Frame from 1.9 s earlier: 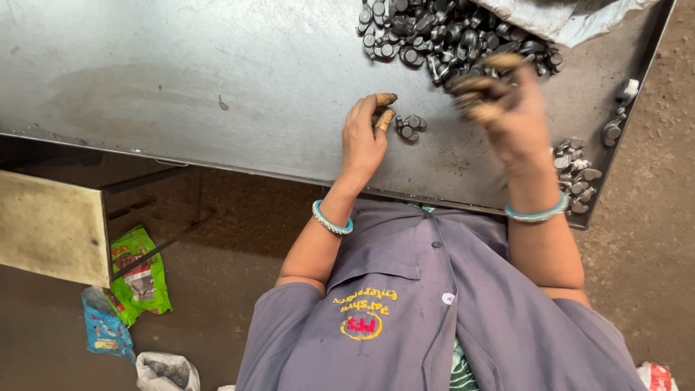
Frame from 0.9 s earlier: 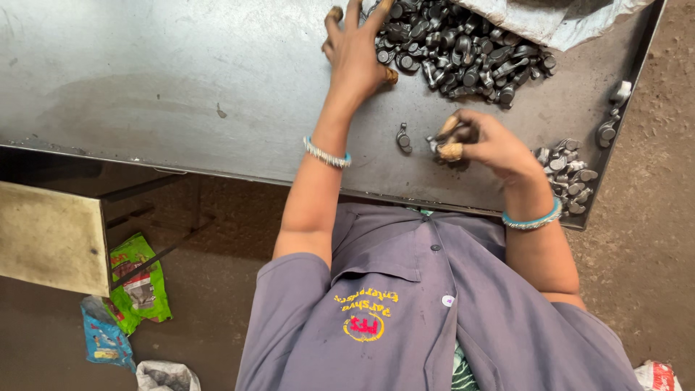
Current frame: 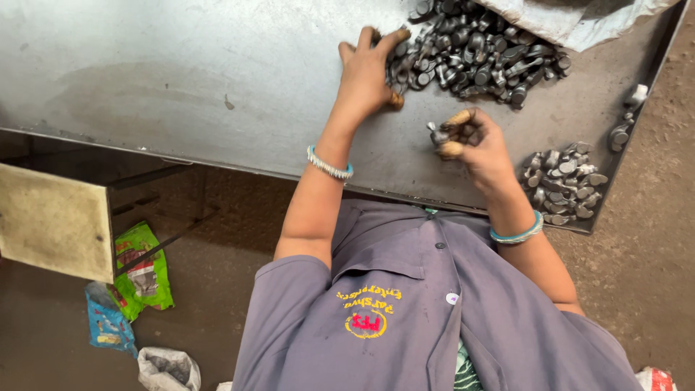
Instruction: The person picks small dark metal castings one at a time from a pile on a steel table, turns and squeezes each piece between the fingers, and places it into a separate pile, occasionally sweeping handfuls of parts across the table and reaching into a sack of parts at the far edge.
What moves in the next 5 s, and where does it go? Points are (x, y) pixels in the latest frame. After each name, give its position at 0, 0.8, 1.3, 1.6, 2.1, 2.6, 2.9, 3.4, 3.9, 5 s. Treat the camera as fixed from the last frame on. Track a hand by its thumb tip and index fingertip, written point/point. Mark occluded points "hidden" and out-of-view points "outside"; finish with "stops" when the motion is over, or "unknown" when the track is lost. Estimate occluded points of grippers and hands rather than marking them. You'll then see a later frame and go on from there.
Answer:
small dark metal casting: hidden hidden hidden (408, 15) outside hidden hidden hidden hidden hidden
left hand: (393, 96)/(405, 28) (424, 63)/(409, 43) outside (415, 8)/(404, 1) outside outside (414, 33)/outside (394, 106)/(400, 65) (410, 156)/(383, 97) (455, 163)/(450, 131)
right hand: (441, 143)/(452, 123) (529, 86)/(542, 62) (418, 163)/(422, 107) (423, 157)/(428, 107) (436, 144)/(420, 97) (433, 144)/(419, 96) (420, 153)/(415, 102) (459, 169)/(451, 140) (450, 156)/(457, 126) (487, 159)/(485, 127)

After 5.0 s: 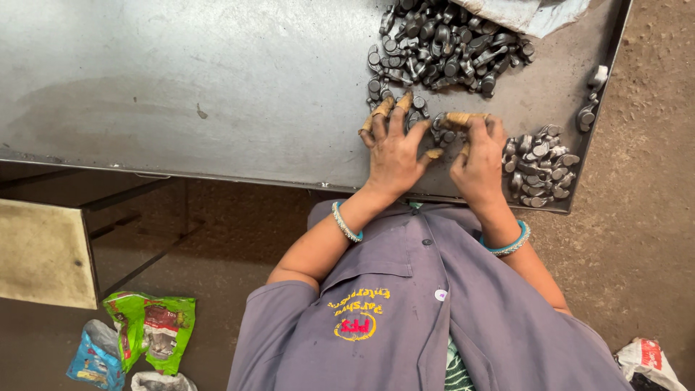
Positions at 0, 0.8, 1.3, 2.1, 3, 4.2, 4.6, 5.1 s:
small dark metal casting: hidden (449, 136) (449, 136) (449, 136) (469, 132) hidden hidden hidden
left hand: (435, 155)/(427, 124) (434, 147)/(424, 132) (420, 138)/(417, 134) (407, 149)/(401, 137) (386, 141)/(375, 106) (417, 150)/(408, 101) (409, 150)/(421, 132) (392, 142)/(393, 122)
right hand: (466, 149)/(460, 117) (481, 140)/(482, 100) (468, 128)/(479, 101) (454, 154)/(456, 142) (486, 123)/(468, 116) (454, 140)/(461, 116) (452, 143)/(453, 126) (473, 93)/(490, 67)

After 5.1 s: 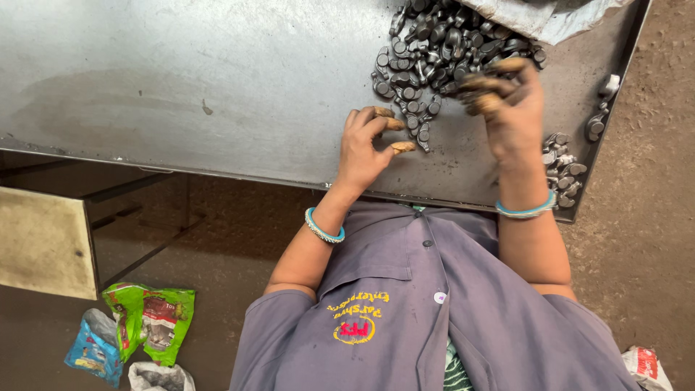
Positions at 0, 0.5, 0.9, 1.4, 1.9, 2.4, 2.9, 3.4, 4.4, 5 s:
small dark metal casting: (431, 110) (449, 132) (460, 143) hidden hidden hidden hidden hidden hidden hidden
small dark metal casting: hidden (422, 145) (422, 145) (423, 143) (458, 136) hidden hidden hidden hidden hidden
small dark metal casting: hidden hidden hidden (400, 138) (405, 138) (418, 134) (427, 135) (429, 137) (434, 140) hidden
left hand: (397, 144)/(399, 125) (404, 146)/(415, 112) (407, 150)/(407, 126) (387, 148)/(393, 125) (391, 143)/(393, 131) (403, 134)/(402, 123) (405, 137)/(408, 129) (413, 136)/(416, 130) (413, 140)/(417, 131) (385, 110)/(386, 74)
right hand: (481, 99)/(499, 73) (452, 137)/(467, 116) (478, 136)/(461, 130) (418, 157)/(435, 132) (474, 131)/(467, 120) (543, 71)/(538, 54) (438, 134)/(431, 125) (438, 132)/(435, 128) (436, 157)/(437, 130) (472, 93)/(486, 67)

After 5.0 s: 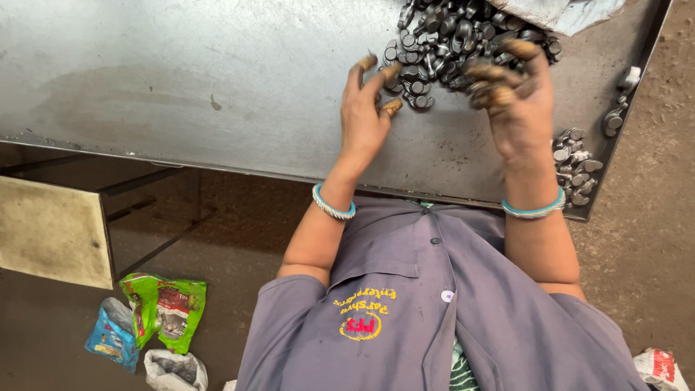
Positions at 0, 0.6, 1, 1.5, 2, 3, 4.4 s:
small dark metal casting: (420, 102) (450, 128) (468, 134) hidden hidden hidden hidden
small dark metal casting: hidden (431, 105) (431, 105) (433, 107) (451, 137) hidden hidden
left hand: (394, 104)/(395, 68) (403, 123)/(408, 92) (407, 130)/(408, 107) (393, 124)/(407, 106) (394, 125)/(406, 107) (390, 121)/(397, 96) (403, 86)/(422, 44)
right hand: (482, 87)/(498, 60) (453, 131)/(462, 117) (482, 130)/(469, 123) (435, 128)/(442, 82) (450, 142)/(462, 120) (422, 135)/(428, 118) (445, 85)/(431, 67)

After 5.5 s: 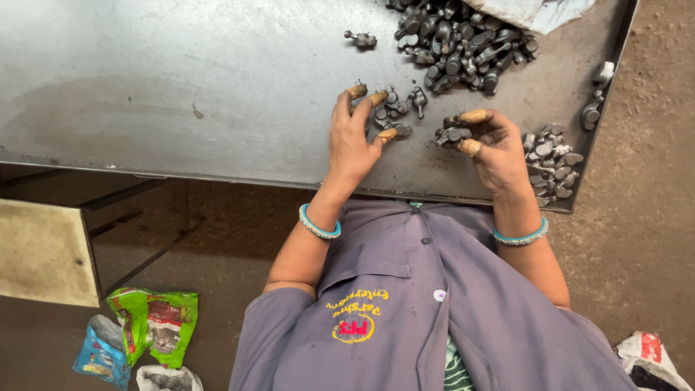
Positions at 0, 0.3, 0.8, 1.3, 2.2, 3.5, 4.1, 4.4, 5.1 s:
small dark metal casting: (362, 40) (362, 40) (362, 40) (362, 40) (361, 100) hidden hidden hidden hidden
left hand: (390, 133)/(379, 96) (389, 134)/(380, 97) (388, 131)/(378, 93) (364, 75)/(345, 40) (377, 93)/(372, 89) (386, 140)/(372, 96) (384, 137)/(372, 99) (385, 138)/(372, 98) (383, 137)/(380, 115)
right hand: (462, 143)/(467, 119) (461, 142)/(464, 123) (485, 91)/(505, 57) (429, 132)/(432, 105) (496, 88)/(505, 57) (435, 120)/(439, 103) (446, 83)/(465, 53) (412, 107)/(417, 91) (413, 127)/(418, 96)

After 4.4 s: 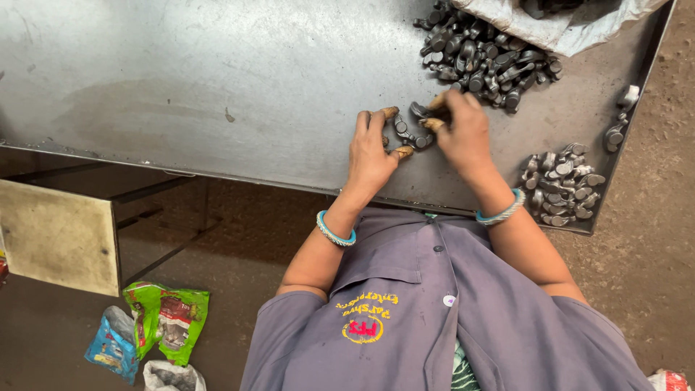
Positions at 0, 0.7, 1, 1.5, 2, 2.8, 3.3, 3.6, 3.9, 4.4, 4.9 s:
white and orange woven sack of castings: (559, 18) (559, 18) (559, 18) (559, 18) (559, 18) (559, 18) (559, 18) (559, 18) (559, 18) (559, 18) outside
heap of dark metal castings: (489, 59) (489, 59) (489, 59) (489, 59) (489, 59) (489, 59) (492, 70) (488, 70) (465, 87) (445, 104) (445, 104)
small dark metal casting: (420, 142) (420, 142) (436, 139) (461, 144) hidden hidden hidden hidden hidden hidden hidden
small dark metal casting: (401, 127) (395, 139) (391, 140) (393, 136) (433, 137) (496, 122) hidden hidden hidden hidden hidden
left hand: (404, 150)/(394, 110) (402, 149)/(401, 127) (395, 148)/(395, 128) (397, 138)/(400, 130) (415, 130)/(420, 125) (446, 129)/(442, 115) (448, 83)/(462, 15) (443, 87)/(467, 17) (421, 118)/(442, 57) (447, 50)/(425, 46) outside
right hand: (432, 121)/(438, 105) (432, 141)/(439, 111) (430, 148)/(441, 130) (473, 145)/(464, 134) (444, 154)/(446, 127) (498, 112)/(509, 105) (500, 115)/(548, 59) (487, 115)/(546, 59) (481, 127)/(515, 65) (573, 66)/(635, 51) outside

